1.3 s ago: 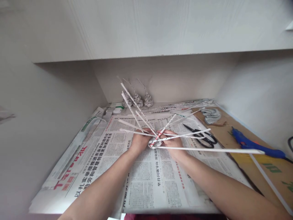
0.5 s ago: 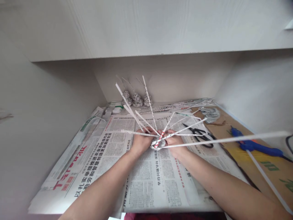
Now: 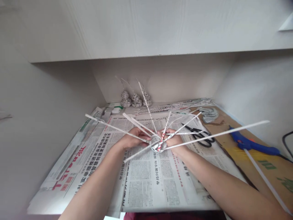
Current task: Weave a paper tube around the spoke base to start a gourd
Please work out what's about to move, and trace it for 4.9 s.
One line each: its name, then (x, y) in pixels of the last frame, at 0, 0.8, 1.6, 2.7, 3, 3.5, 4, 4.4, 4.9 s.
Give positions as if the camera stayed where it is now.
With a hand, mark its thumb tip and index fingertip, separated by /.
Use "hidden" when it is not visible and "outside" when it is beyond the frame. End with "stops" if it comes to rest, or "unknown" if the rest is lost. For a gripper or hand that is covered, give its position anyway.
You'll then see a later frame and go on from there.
woven paper-tube gourd base with spokes: (158, 144) (156, 144) (156, 140) (149, 139) (153, 142) (155, 147) (155, 149) (155, 147) (156, 144)
left hand: (152, 141)/(155, 132) (155, 136)/(156, 133) (155, 134)/(153, 133) (150, 134)/(146, 134) (152, 135)/(149, 136) (153, 138)/(151, 137) (154, 139)/(150, 140) (154, 136)/(152, 139) (155, 135)/(155, 134)
right hand: (158, 133)/(160, 134) (157, 133)/(157, 135) (160, 129)/(158, 135) (195, 107)/(190, 113) (160, 137)/(160, 135) (164, 134)/(160, 134) (155, 142)/(154, 137) (156, 137)/(158, 134) (167, 125)/(169, 125)

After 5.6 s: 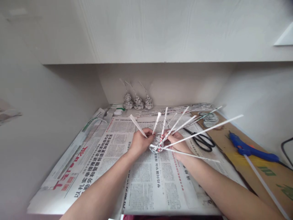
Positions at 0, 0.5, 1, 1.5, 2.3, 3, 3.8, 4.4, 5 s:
left hand: (155, 136)/(156, 134) (157, 135)/(158, 134) (157, 134)/(157, 134) (156, 133)/(157, 137) (157, 135)/(158, 137) (158, 143)/(156, 141) (156, 138)/(156, 139) (157, 138)/(156, 139) (158, 139)/(157, 140)
right hand: (163, 132)/(164, 134) (163, 134)/(165, 133) (160, 136)/(162, 136) (160, 135)/(161, 134) (160, 136)/(160, 135) (158, 141)/(157, 139) (159, 138)/(159, 137) stops

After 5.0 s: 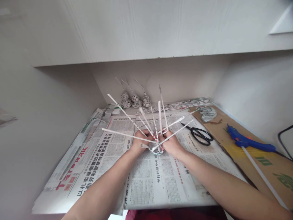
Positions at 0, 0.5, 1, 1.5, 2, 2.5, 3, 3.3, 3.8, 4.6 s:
woven paper-tube gourd base with spokes: (157, 145) (156, 144) (155, 142) (156, 147) (156, 148) (155, 153) (156, 144) (156, 142) (154, 139) (156, 142)
left hand: (157, 136)/(155, 137) (155, 136)/(155, 135) (152, 136)/(153, 132) (156, 139)/(157, 136) (157, 140)/(159, 137) (158, 146)/(159, 143) (152, 135)/(155, 131) (152, 134)/(155, 131) (152, 131)/(153, 129) (155, 134)/(155, 131)
right hand: (158, 135)/(157, 134) (160, 129)/(162, 132) (168, 122)/(165, 133) (158, 134)/(160, 134) (163, 127)/(168, 119) (179, 119)/(184, 109) (164, 127)/(163, 120) (161, 130)/(162, 130) (161, 131)/(162, 131) (158, 135)/(156, 133)

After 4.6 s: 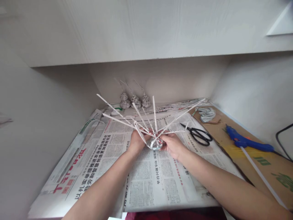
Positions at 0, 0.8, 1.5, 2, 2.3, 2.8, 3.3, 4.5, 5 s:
left hand: (154, 134)/(154, 132) (154, 134)/(154, 131) (150, 145)/(155, 134) (154, 137)/(153, 135) (154, 136)/(153, 135) (156, 139)/(155, 136) (157, 136)/(154, 135) (155, 134)/(153, 135) (156, 137)/(152, 139)

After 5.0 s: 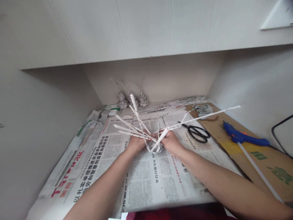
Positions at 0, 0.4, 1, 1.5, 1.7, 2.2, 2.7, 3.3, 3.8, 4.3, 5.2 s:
woven paper-tube gourd base with spokes: (155, 144) (149, 139) (151, 142) (152, 141) (154, 142) (155, 145) (153, 142) (154, 140) (154, 139) (156, 139) (157, 143)
left hand: (153, 137)/(150, 139) (149, 131)/(148, 132) (152, 135)/(150, 135) unknown
right hand: (155, 135)/(154, 136) (153, 133)/(152, 134) (154, 137)/(156, 139) (153, 137)/(154, 131) (157, 130)/(158, 131) (163, 124)/(164, 118) (162, 124)/(163, 124) (157, 128)/(159, 130) (158, 128)/(161, 131) (157, 131)/(158, 133) (156, 133)/(156, 134)

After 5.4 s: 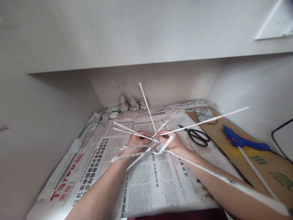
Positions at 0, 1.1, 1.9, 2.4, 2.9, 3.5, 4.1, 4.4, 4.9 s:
right hand: (156, 136)/(156, 137) (155, 135)/(155, 135) (155, 138)/(155, 138) (155, 136)/(155, 138) (159, 131)/(158, 136) (158, 141)/(156, 139) (155, 150)/(155, 147) (154, 150)/(154, 149) (166, 125)/(165, 127)

